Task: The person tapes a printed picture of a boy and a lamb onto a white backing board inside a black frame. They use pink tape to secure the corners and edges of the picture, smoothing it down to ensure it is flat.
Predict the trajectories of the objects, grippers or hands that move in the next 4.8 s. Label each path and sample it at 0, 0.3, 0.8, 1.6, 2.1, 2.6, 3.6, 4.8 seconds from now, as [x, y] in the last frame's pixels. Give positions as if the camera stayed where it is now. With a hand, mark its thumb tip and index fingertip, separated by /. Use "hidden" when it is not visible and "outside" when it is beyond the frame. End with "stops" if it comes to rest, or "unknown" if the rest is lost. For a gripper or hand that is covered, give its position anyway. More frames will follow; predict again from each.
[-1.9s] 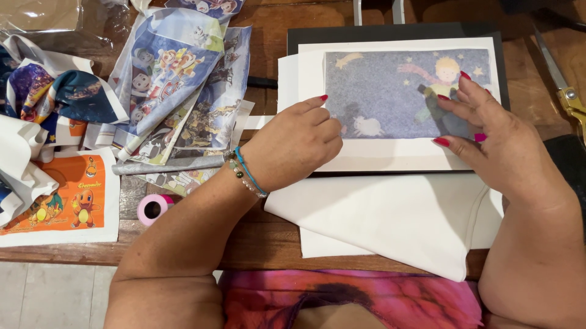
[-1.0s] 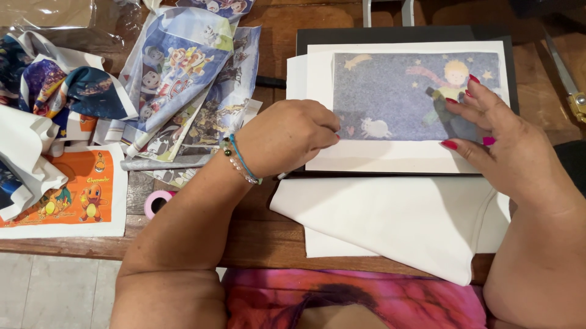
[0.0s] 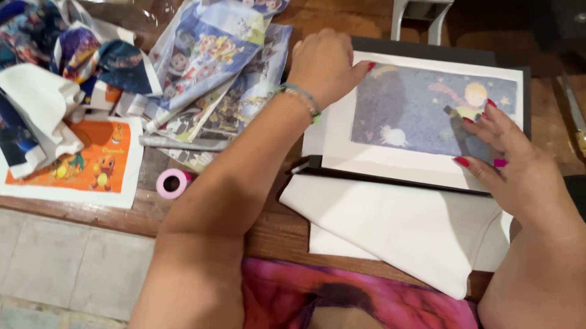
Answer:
printed picture of a boy and a lamb: [434, 112] [431, 113] [424, 111] [403, 112] [405, 112] stops
left hand: [368, 64]/[345, 70] [383, 82]/[347, 76] [341, 109]/[388, 106] [331, 114]/[365, 116] [338, 119]/[367, 117] [337, 126]/[365, 119] [342, 127]/[368, 117] [342, 106]/[366, 84]
right hand: [470, 164]/[487, 103] [467, 165]/[483, 102] [460, 165]/[478, 101] [375, 146]/[367, 106] [380, 145]/[375, 100] [378, 141]/[377, 100] [373, 132]/[382, 92] [389, 131]/[411, 84]

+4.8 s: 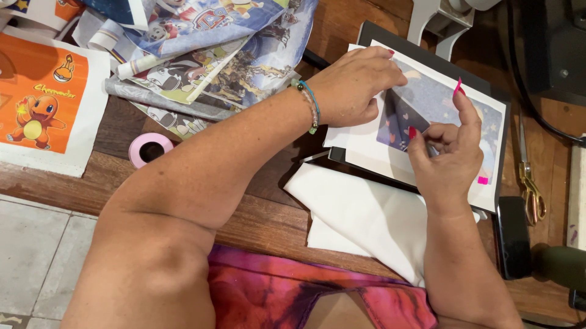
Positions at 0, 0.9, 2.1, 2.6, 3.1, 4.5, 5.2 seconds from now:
printed picture of a boy and a lamb: [442, 118] [438, 119] [458, 127] [464, 126] [458, 126] [462, 119] [463, 119]
left hand: [372, 100]/[403, 83] [375, 101]/[395, 106] [387, 124]/[405, 125] [392, 124]/[411, 125] [390, 128]/[405, 124] [407, 110]/[405, 110] [411, 111]/[406, 112]
right hand: [418, 136]/[459, 95] [404, 135]/[442, 96] [522, 185]/[567, 157] [499, 187]/[552, 146] [494, 188]/[540, 149] [476, 182]/[522, 148] [488, 180]/[525, 153]

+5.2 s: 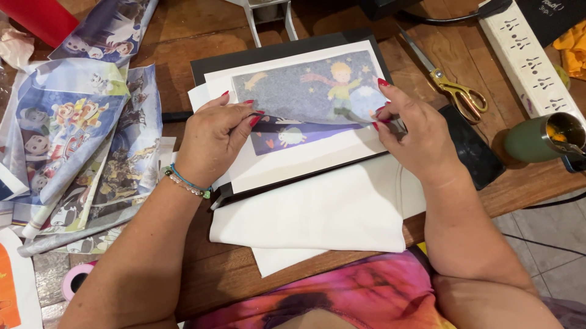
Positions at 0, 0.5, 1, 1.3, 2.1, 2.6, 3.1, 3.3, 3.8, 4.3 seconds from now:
left hand: [257, 118]/[258, 119] [257, 119]/[258, 120] [257, 120]/[259, 118] [256, 124]/[258, 116] [258, 134]/[261, 118] [254, 131]/[261, 122] [252, 136]/[263, 124] [250, 143]/[264, 128] [250, 146]/[261, 147] [252, 150]/[261, 150]
right hand: [381, 123]/[380, 86] [383, 120]/[379, 87] [384, 111]/[377, 81] [380, 106]/[372, 77] [380, 110]/[370, 90] [378, 124]/[377, 95] [389, 117]/[380, 94] [391, 116]/[379, 95] [397, 117]/[387, 96] [396, 116]/[389, 97]

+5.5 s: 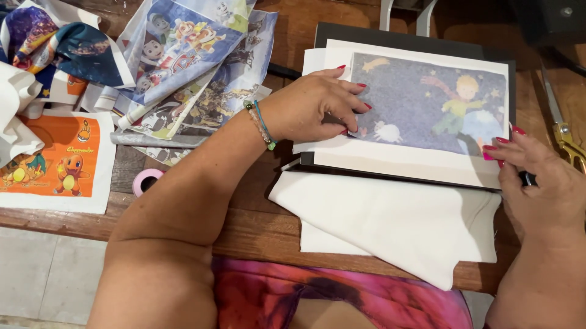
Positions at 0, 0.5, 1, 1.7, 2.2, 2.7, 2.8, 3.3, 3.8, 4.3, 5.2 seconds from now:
left hand: [346, 129]/[356, 136] [344, 129]/[354, 136] [347, 128]/[361, 121] [355, 121]/[352, 120] [356, 107]/[350, 116] [361, 108]/[355, 115] [361, 111]/[355, 115] [346, 115]/[356, 117] [347, 127]/[356, 135] [353, 125]/[359, 127] [348, 127]/[355, 134]

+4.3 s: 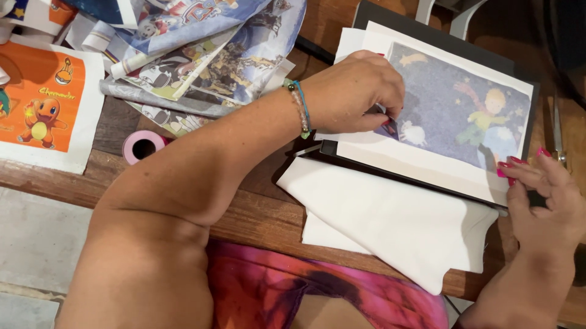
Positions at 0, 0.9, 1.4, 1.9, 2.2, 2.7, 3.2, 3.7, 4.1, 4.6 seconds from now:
right hand: [517, 182]/[538, 153] [517, 181]/[540, 151] [517, 182]/[541, 154] [517, 181]/[541, 154] [517, 181]/[542, 151] [518, 180]/[542, 150] [517, 180]/[540, 152] [518, 181]/[540, 153] [521, 183]/[531, 158] [521, 182]/[556, 155]

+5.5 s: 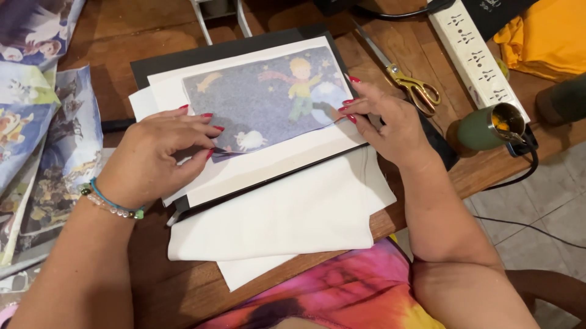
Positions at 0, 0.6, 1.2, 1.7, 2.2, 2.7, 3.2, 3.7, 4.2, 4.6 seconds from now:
right hand: [356, 116]/[357, 84] [355, 117]/[355, 82] [356, 118]/[354, 84] [357, 118]/[354, 85] [356, 120]/[353, 88] [355, 122]/[355, 95] [353, 123]/[354, 95] [355, 123]/[351, 98] stops

